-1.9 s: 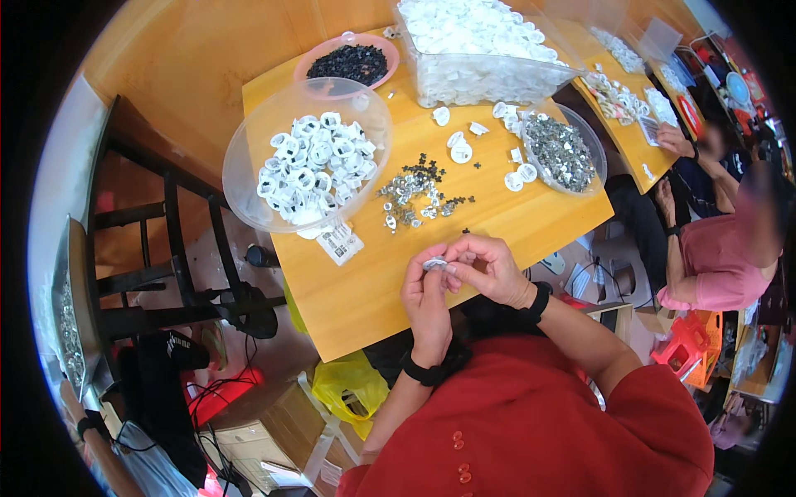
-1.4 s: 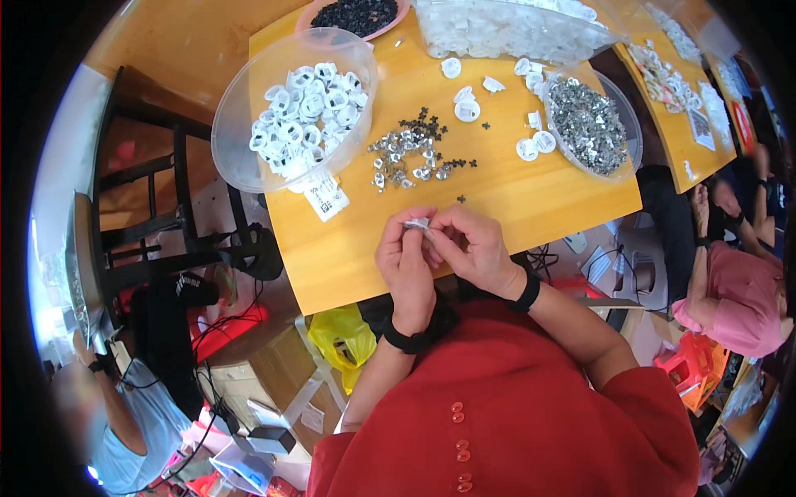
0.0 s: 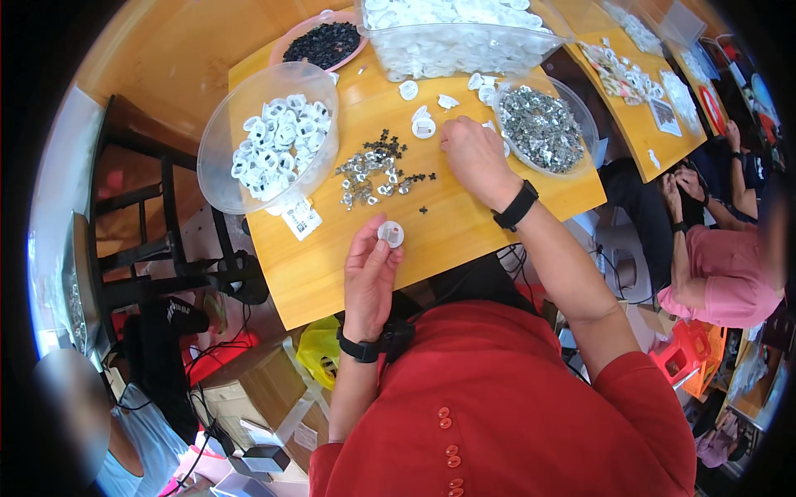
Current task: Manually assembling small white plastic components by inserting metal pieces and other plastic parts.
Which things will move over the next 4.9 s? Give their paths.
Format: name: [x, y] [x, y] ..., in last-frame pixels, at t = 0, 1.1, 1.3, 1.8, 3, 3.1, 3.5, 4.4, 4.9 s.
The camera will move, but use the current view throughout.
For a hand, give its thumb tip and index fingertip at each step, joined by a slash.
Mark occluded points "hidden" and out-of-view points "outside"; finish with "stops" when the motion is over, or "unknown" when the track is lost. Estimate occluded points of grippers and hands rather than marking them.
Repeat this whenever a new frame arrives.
round white plastic housing: [391, 234] [413, 240] [411, 240] [414, 237] [420, 226] [418, 227] [415, 226] [417, 226] [412, 230]
left hand: [380, 242]/[379, 217] [406, 222]/[414, 217] [404, 223]/[412, 219] [403, 219]/[413, 216] [401, 230]/[412, 209] [401, 230]/[411, 208] [407, 235]/[407, 219] [395, 227]/[404, 214] [393, 234]/[401, 221]
right hand: [448, 144]/[450, 142] [426, 214]/[420, 212] [425, 221]/[421, 213] [437, 223]/[433, 215] [432, 230]/[437, 223] [430, 231]/[436, 224] [427, 231]/[432, 223] [430, 221]/[427, 218] [417, 224]/[411, 222]

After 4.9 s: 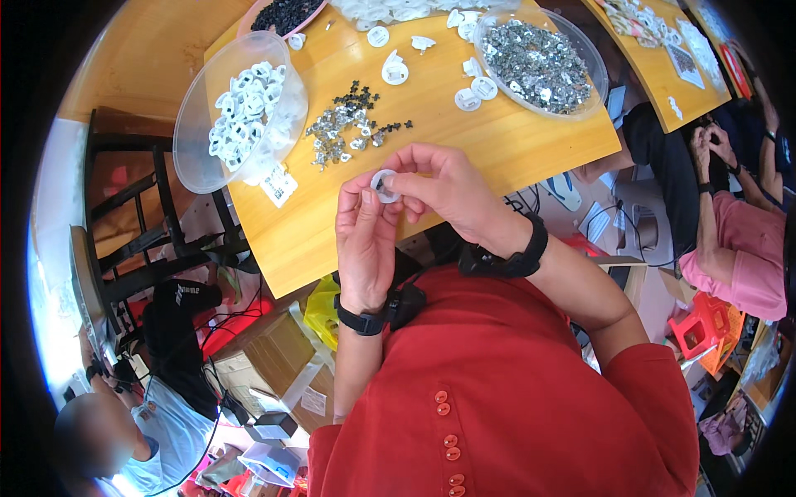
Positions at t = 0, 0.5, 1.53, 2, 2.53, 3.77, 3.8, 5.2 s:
right hand: [388, 179]/[385, 177] [388, 179]/[384, 179] [376, 189]/[371, 179] [383, 189]/[375, 179] [385, 187]/[376, 181] [393, 193]/[402, 191] [394, 194]/[403, 192] [409, 78]/[409, 79]

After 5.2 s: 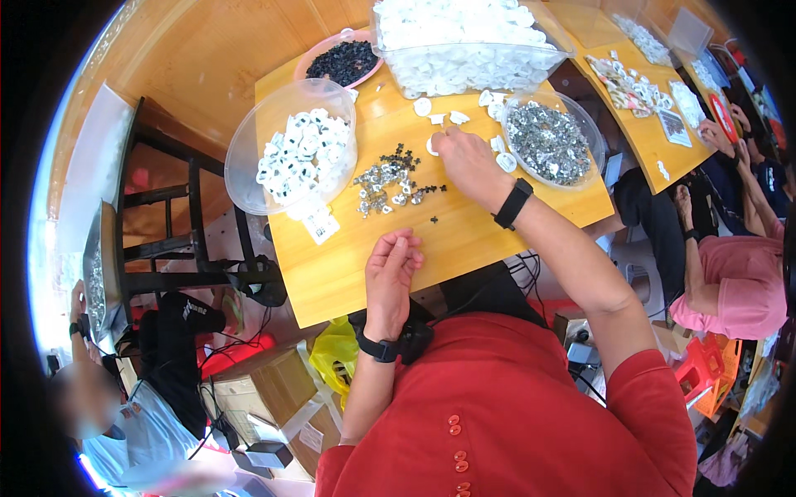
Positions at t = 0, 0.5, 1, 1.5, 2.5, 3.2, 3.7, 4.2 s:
round white plastic housing: [434, 145] [435, 182] [407, 225] [396, 232] [396, 229] [390, 239] [396, 241] [413, 232]
left hand: [401, 240]/[410, 230] [404, 230]/[411, 215] [396, 234]/[402, 212] [407, 244]/[366, 214] [386, 241]/[389, 221] [373, 244]/[386, 222] [381, 244]/[389, 223] [397, 224]/[409, 215]
right hand: [445, 147]/[444, 147] [447, 189]/[440, 184] [440, 227]/[431, 222] [433, 223]/[424, 217] [427, 237]/[424, 225] [415, 182]/[415, 182] [409, 189]/[409, 185] [409, 204]/[402, 209]

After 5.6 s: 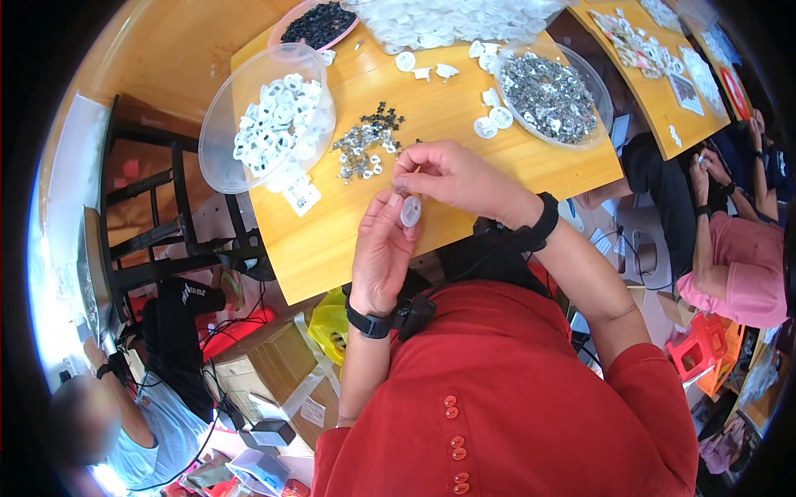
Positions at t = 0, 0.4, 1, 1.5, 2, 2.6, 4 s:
round white plastic housing: [410, 211] [398, 208] [396, 211] [391, 202] [396, 203] [393, 202] [381, 202]
small silver metal contact: [400, 189] [393, 183] [383, 184] [398, 198] hidden hidden hidden
left hand: [390, 198]/[403, 188] [379, 197]/[386, 197] [372, 195]/[392, 180] [371, 203]/[375, 181] [377, 201]/[379, 182] [371, 200]/[377, 178] [376, 210]/[380, 194]
right hand: [398, 184]/[398, 187] [405, 186]/[407, 185] [395, 192]/[396, 191] [413, 209]/[420, 201] [414, 217]/[415, 207] [402, 196]/[402, 193] [400, 208]/[404, 204]

